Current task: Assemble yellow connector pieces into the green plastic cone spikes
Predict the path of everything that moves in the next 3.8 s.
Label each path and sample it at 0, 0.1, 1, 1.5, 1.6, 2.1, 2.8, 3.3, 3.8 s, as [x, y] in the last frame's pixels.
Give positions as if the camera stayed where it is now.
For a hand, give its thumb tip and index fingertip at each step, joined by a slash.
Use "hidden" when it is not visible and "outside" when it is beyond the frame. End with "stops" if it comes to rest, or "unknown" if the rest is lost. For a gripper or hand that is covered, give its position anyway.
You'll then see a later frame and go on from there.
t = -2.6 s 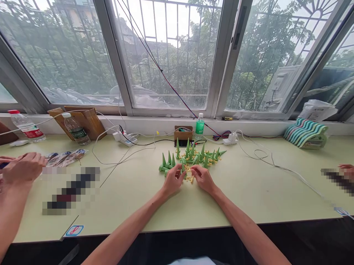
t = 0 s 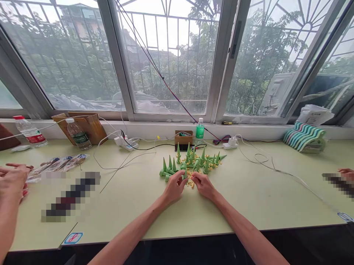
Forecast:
green plastic cone spike: [186, 174] [186, 174] [186, 177] [183, 173] [185, 173] [188, 181] [203, 174] [214, 161] [214, 161]
small yellow connector piece: [191, 174] [191, 174] [191, 174] [192, 173] [192, 173] [191, 177] [208, 167] [214, 165] [213, 165]
right hand: [192, 177]/[194, 183] [193, 178]/[194, 183] [193, 176]/[197, 183] [194, 174]/[194, 179] [193, 175]/[192, 178] [190, 180]/[191, 178] [206, 167]/[209, 174] [214, 164]/[218, 173] [211, 164]/[214, 171]

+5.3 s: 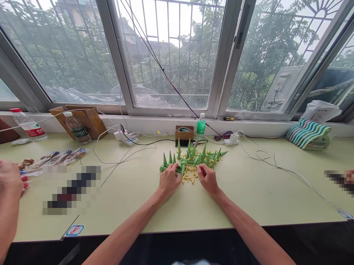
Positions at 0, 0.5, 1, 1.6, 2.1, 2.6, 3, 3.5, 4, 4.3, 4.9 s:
green plastic cone spike: hidden hidden hidden [170, 166] [181, 172] [186, 178] [184, 180] [180, 175] [180, 171] [180, 167] [181, 163]
left hand: [177, 173]/[179, 168] [175, 177]/[179, 173] [173, 177]/[178, 175] [176, 169]/[177, 170] [186, 172]/[182, 177] [191, 179]/[187, 183] [191, 179]/[189, 185] [188, 172]/[184, 179] [188, 167]/[185, 174] [188, 163]/[186, 169] [190, 162]/[187, 164]
right hand: [199, 168]/[198, 173] [196, 169]/[196, 174] [197, 168]/[197, 173] [197, 170]/[194, 169] [199, 176]/[195, 171] [199, 176]/[195, 172] [198, 175]/[195, 172] [198, 170]/[197, 169] [195, 170]/[195, 170] [195, 168]/[194, 169] [195, 167]/[193, 166]

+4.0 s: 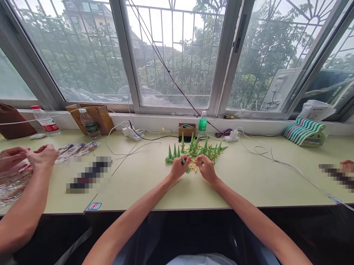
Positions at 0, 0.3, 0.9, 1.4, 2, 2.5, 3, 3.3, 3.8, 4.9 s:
green plastic cone spike: [183, 161] [183, 158] [184, 154] [185, 154] [190, 162] [193, 163] [193, 164] [192, 164] [189, 156] [194, 165]
left hand: [190, 157]/[187, 165] [190, 154]/[189, 160] [192, 153]/[189, 156] [192, 156]/[190, 157] [192, 155]/[190, 159] [192, 156]/[193, 159] [194, 157]/[191, 162] stops

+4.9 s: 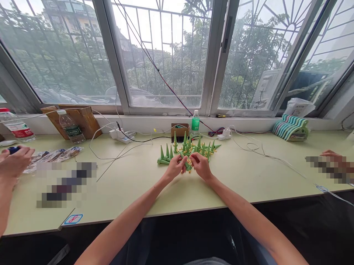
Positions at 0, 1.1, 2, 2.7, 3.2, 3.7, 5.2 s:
green plastic cone spike: [188, 166] [186, 165] [186, 161] [187, 159] [188, 160] [189, 166] [188, 158]
left hand: [189, 157]/[183, 162] [187, 155]/[180, 161] [189, 159]/[187, 164] [187, 156]/[185, 158] [189, 158]/[187, 157] [189, 162]/[188, 157] [185, 154]/[188, 170]

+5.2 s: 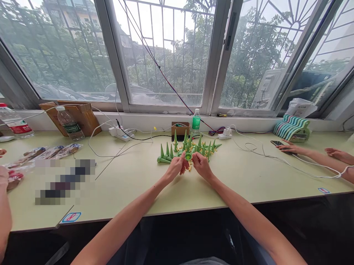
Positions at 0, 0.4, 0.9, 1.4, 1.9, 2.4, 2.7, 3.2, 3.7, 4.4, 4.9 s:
green plastic cone spike: [188, 157] [190, 159] [188, 155] [188, 156] [188, 156] [188, 160] [190, 163] [190, 165] [190, 155] [187, 159] [189, 160]
left hand: [186, 153]/[188, 169] [188, 155]/[188, 166] [191, 161]/[188, 163] [190, 160]/[189, 159] [187, 154]/[186, 156] [189, 157]/[186, 157] [189, 160]/[186, 158] [190, 162]/[188, 160] [188, 157]/[185, 161] [186, 155]/[189, 165] [188, 156]/[188, 163]

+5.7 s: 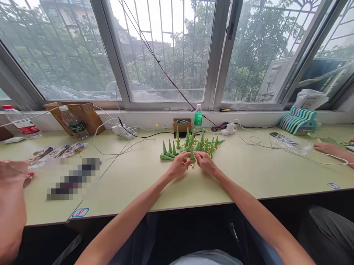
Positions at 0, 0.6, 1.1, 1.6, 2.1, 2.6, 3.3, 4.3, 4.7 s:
left hand: [194, 160]/[194, 160] [190, 151]/[189, 154] [192, 156]/[190, 154] [194, 157]/[191, 150] [189, 149]/[189, 160] [191, 153]/[191, 159] [195, 158]/[193, 156] [192, 155]/[192, 162] [189, 156]/[189, 164]
right hand: [194, 152]/[199, 162] [196, 151]/[198, 159] [194, 152]/[198, 161] [195, 150]/[200, 160] [195, 152]/[198, 160] [194, 152]/[198, 160] [194, 153]/[199, 161] [190, 159]/[197, 164] [189, 161]/[194, 165]

